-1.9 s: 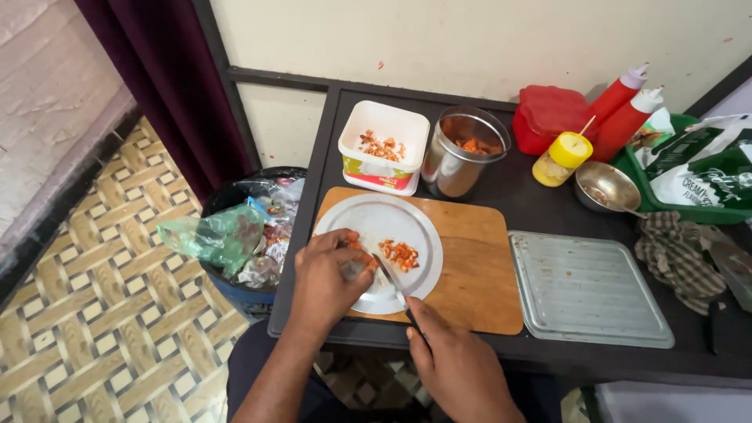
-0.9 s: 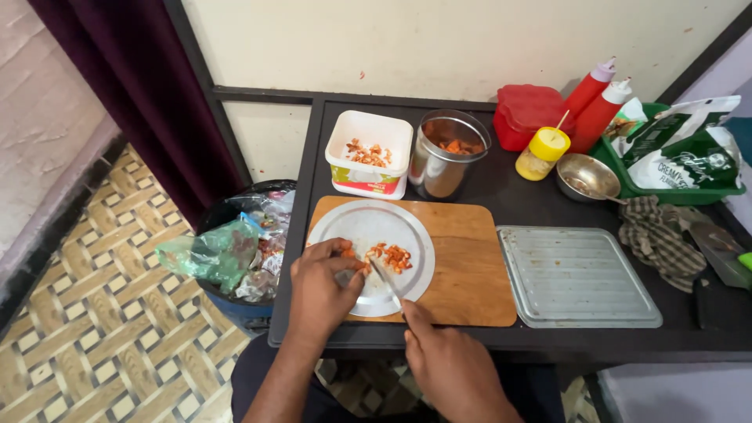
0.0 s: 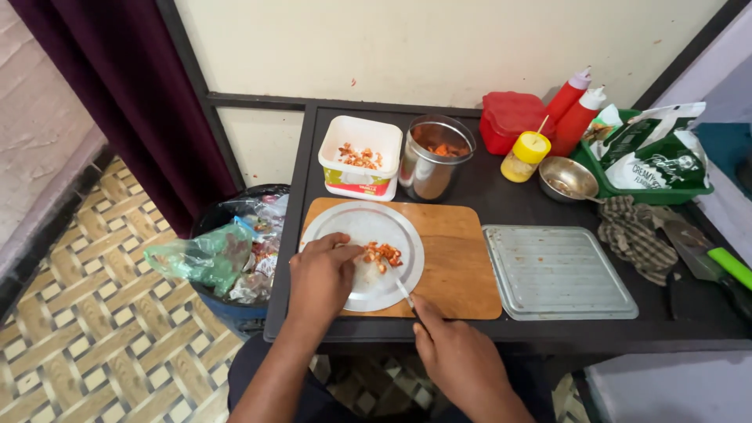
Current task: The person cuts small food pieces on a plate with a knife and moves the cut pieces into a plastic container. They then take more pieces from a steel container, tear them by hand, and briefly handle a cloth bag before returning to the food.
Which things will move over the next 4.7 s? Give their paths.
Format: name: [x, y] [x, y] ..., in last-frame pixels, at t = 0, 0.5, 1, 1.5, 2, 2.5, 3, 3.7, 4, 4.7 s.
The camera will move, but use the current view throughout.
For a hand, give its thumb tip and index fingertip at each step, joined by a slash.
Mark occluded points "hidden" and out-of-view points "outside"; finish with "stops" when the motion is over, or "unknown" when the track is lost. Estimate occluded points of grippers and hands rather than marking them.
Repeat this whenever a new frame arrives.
small black-handled knife: [404, 291] [398, 287] [383, 287] [380, 284] [377, 284] [400, 290] [385, 294] [388, 303] [401, 300] [389, 295]
orange-red food piece: [364, 256] [349, 263] [350, 259] [352, 259] [349, 255] [355, 257] [352, 269] hidden hidden [362, 269]
left hand: [347, 263]/[359, 249] [350, 276]/[347, 253] [329, 267]/[333, 238] [353, 268]/[348, 254] [351, 268]/[345, 255] [351, 261]/[355, 252] [354, 273]/[346, 266] [351, 275]/[345, 265] [359, 281]/[364, 259] [362, 278]/[361, 268]
right hand: [417, 331]/[414, 291] [406, 318]/[406, 280] [392, 318]/[390, 283] [390, 313]/[384, 280] [391, 312]/[385, 284] [415, 327]/[410, 288] [395, 323]/[391, 289] [416, 351]/[403, 304] [420, 336]/[410, 296] [398, 331]/[398, 297]

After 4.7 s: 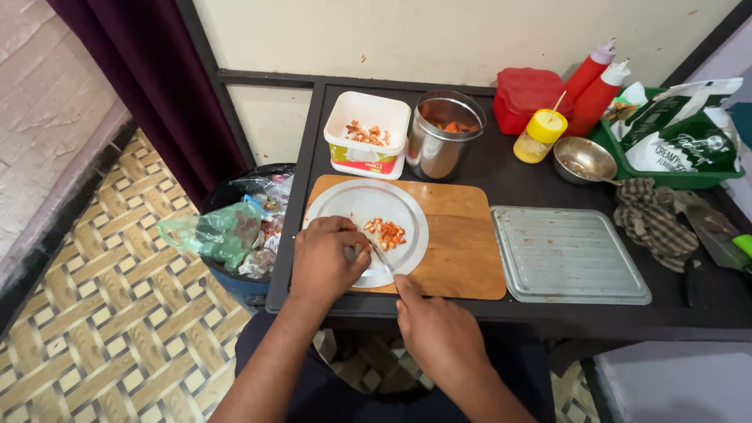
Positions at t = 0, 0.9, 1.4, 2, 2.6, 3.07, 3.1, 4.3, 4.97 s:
small black-handled knife: [392, 271] [394, 270] [398, 268] [391, 270] [405, 271] [403, 272] [405, 271] [394, 275] [375, 264]
orange-red food piece: [367, 246] [365, 242] [364, 239] [365, 239] [361, 228] [353, 241] [353, 241] [348, 242] [354, 243]
left hand: [366, 254]/[365, 244] [360, 230]/[365, 224] [363, 243]/[359, 241] [364, 246]/[364, 239] [360, 230]/[364, 225] [349, 215]/[346, 219] [348, 215]/[345, 219] [345, 247]/[345, 235] [348, 246]/[351, 242]
right hand: [401, 307]/[402, 274] [406, 306]/[404, 271] [407, 302]/[409, 268] [400, 303]/[403, 270] [416, 304]/[414, 272] [412, 305]/[411, 270] [413, 304]/[414, 270] [402, 308]/[401, 270] [382, 297]/[384, 270]

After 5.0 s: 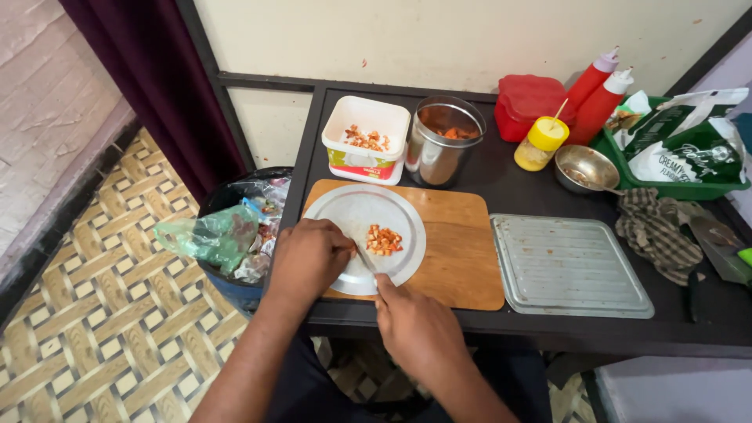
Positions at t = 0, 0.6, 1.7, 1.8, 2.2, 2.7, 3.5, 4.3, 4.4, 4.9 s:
small black-handled knife: [372, 270] [396, 271] [391, 269] [393, 270] [394, 281] [392, 287] [374, 273] [353, 248] [357, 251] [388, 287]
orange-red food piece: hidden hidden hidden hidden hidden [329, 238] [348, 249] [346, 246] [346, 247] [342, 241]
left hand: [346, 252]/[349, 247] [346, 250]/[347, 244] [350, 241]/[356, 238] [347, 240]/[354, 233] [360, 254]/[368, 244] [323, 244]/[320, 222] [349, 256]/[343, 244] [345, 252]/[342, 243] [344, 253]/[341, 243] [335, 249]/[337, 230]
right hand: [379, 304]/[382, 277] [404, 303]/[408, 274] [403, 305]/[404, 272] [404, 305]/[403, 270] [402, 307]/[396, 274] [401, 315]/[392, 278] [380, 301]/[381, 270] [358, 270]/[364, 247] [363, 281]/[369, 257] [404, 321]/[398, 284]

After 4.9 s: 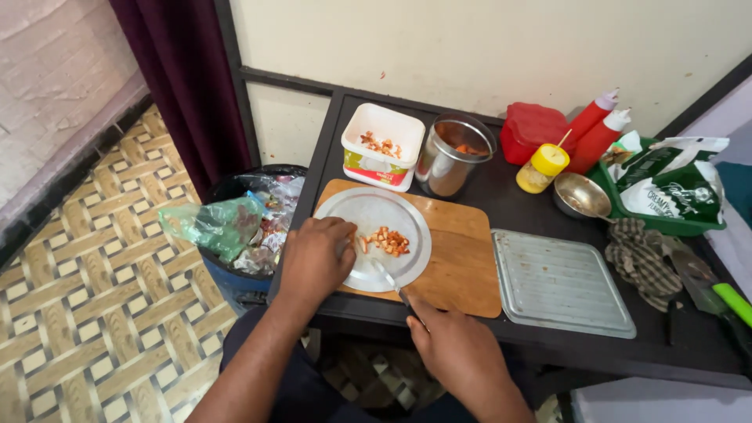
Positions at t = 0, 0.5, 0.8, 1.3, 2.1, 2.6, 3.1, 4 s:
orange-red food piece: [356, 241] [371, 252] [372, 257] [366, 258] [369, 259] stops
left hand: [349, 248]/[353, 229] [366, 263]/[367, 251] [368, 265]/[370, 253] [369, 264]/[366, 257] stops
right hand: [411, 323]/[406, 287] [417, 316]/[418, 284] [405, 317]/[408, 286] [397, 313]/[402, 291] [393, 312]/[400, 290] [416, 331]/[416, 300] [397, 318]/[404, 291] [414, 310]/[417, 282]

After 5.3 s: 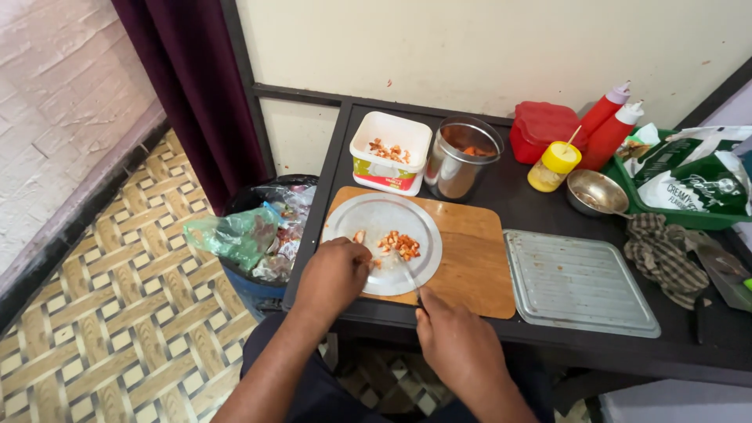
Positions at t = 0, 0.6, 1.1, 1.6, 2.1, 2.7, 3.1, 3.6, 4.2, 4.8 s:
small black-handled knife: [415, 286] [393, 281] [402, 292] [397, 292] [397, 289] [402, 279] [399, 280] [398, 279] [388, 281] [382, 280]
orange and white food slice: [358, 236] [358, 236] [358, 236] [356, 239] [355, 242] [350, 244] [360, 247] stops
left hand: [368, 265]/[367, 260] [370, 262]/[370, 260] [375, 257]/[370, 256] [359, 247]/[366, 235] [348, 243]/[355, 237] [341, 240]/[348, 230] [353, 252]/[357, 244] [347, 251]/[364, 245] [357, 256]/[359, 246] [357, 253]/[355, 247]
right hand: [419, 315]/[424, 286] [398, 312]/[403, 289] [417, 333]/[417, 301] [406, 323]/[401, 288] [403, 312]/[403, 286] [409, 307]/[411, 280] [404, 306]/[406, 280] [401, 303]/[407, 279] [389, 305]/[394, 282] [388, 305]/[392, 285]

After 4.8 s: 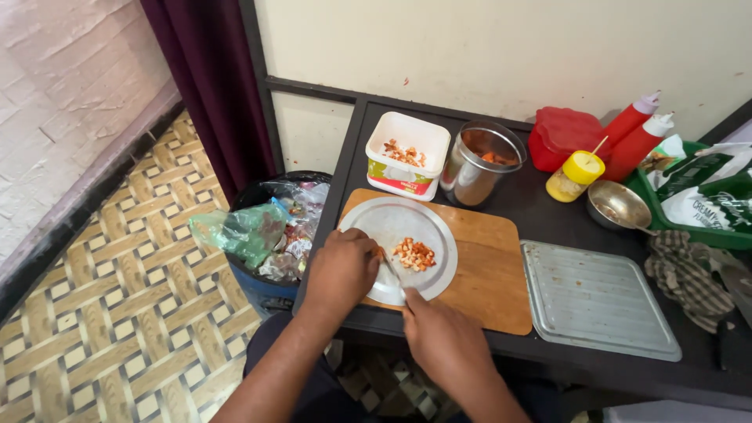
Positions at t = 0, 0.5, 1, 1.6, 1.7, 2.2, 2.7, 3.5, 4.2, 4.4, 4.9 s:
small black-handled knife: [401, 288] [429, 305] [414, 294] [427, 294] [426, 289] [400, 281] [420, 292] [418, 299] [424, 297] [420, 288] [402, 282]
left hand: [375, 259]/[373, 252] [382, 272]/[393, 259] [389, 265]/[388, 265] [388, 262]/[383, 258] [384, 263]/[382, 259] [385, 266]/[382, 265] [382, 265]/[383, 260] [382, 265]/[383, 261] [380, 255]/[370, 246] [376, 258]/[375, 250] [377, 258]/[377, 253]
right hand: [406, 315]/[410, 293] [442, 339]/[438, 301] [417, 322]/[423, 296] [438, 329]/[436, 299] [431, 320]/[433, 290] [403, 309]/[409, 286] [423, 323]/[429, 298] [433, 339]/[430, 301] [429, 328]/[431, 296] [425, 322]/[431, 291] [406, 310]/[411, 289]

